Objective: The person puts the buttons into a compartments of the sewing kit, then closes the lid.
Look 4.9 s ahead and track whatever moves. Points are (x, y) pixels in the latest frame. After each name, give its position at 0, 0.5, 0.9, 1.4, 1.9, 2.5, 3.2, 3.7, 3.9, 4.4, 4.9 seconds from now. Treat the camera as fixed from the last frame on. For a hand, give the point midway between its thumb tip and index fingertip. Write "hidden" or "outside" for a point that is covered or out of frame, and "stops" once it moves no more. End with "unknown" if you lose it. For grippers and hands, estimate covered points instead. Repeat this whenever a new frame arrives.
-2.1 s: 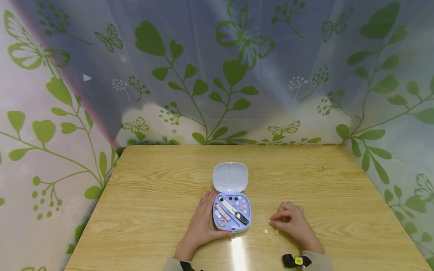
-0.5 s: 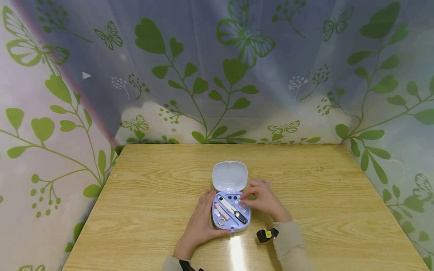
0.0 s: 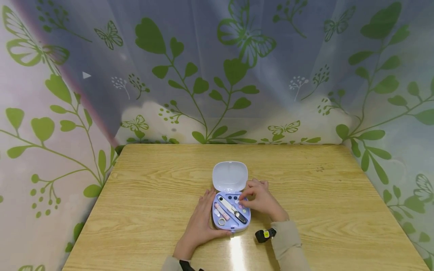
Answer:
small pale yellow button: (265, 230) (265, 230) (265, 230) (265, 230) (265, 230) (265, 230) (264, 229) (265, 227) (263, 224) (264, 218) (259, 209)
right hand: (238, 199) (240, 198) (245, 196) (260, 206) (264, 223) (263, 225) (263, 224) (263, 222) (263, 221) (262, 215) (258, 206)

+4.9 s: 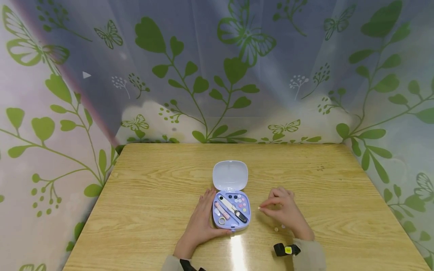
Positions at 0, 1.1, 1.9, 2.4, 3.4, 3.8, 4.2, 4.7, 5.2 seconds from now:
small pale yellow button: (259, 208) (234, 199) stops
right hand: (258, 205) (233, 197) (231, 196) (233, 195) (261, 201) (270, 214) (272, 222) stops

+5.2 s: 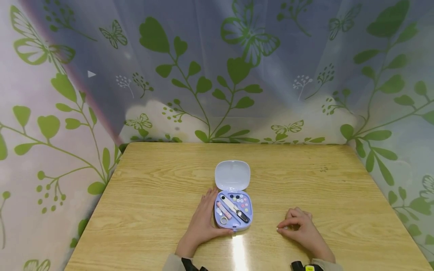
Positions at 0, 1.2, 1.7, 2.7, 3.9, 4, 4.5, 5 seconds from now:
small pale yellow button: (277, 229) (271, 217) (260, 208) (238, 201) (238, 200) (238, 200) (236, 200) (239, 203)
right hand: (276, 224) (270, 214) (259, 205) (238, 201) (237, 197) (237, 197) (235, 197) (240, 194)

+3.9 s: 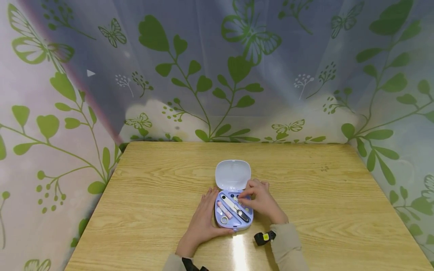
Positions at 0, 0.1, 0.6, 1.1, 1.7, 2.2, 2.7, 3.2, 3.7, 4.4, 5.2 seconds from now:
small white button: (286, 227) (286, 227) (286, 227) (286, 227) (286, 227) (286, 227) (286, 227) (285, 226) (285, 224) (281, 215) (260, 198)
right hand: (237, 197) (237, 197) (236, 197) (241, 194) (263, 195) (279, 207) (283, 221) (283, 221) (283, 221) (279, 213) (260, 196)

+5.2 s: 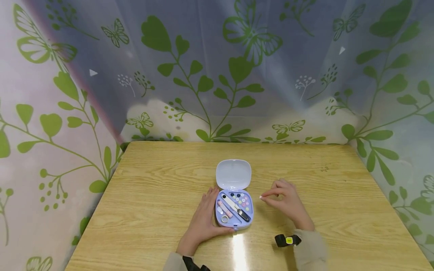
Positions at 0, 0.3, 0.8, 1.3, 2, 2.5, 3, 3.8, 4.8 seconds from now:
hinged lid of the lavender sewing kit: (233, 174) (233, 174) (233, 174) (233, 174) (233, 174) (233, 174) (233, 175) (235, 179) (234, 201)
small white button: (260, 197) (250, 194) (242, 196) (240, 197) (240, 197) (241, 198) (241, 198) (241, 198) hidden
right hand: (260, 195) (250, 192) (241, 194) (239, 194) (239, 194) (252, 176) (252, 166) (250, 169) (246, 197)

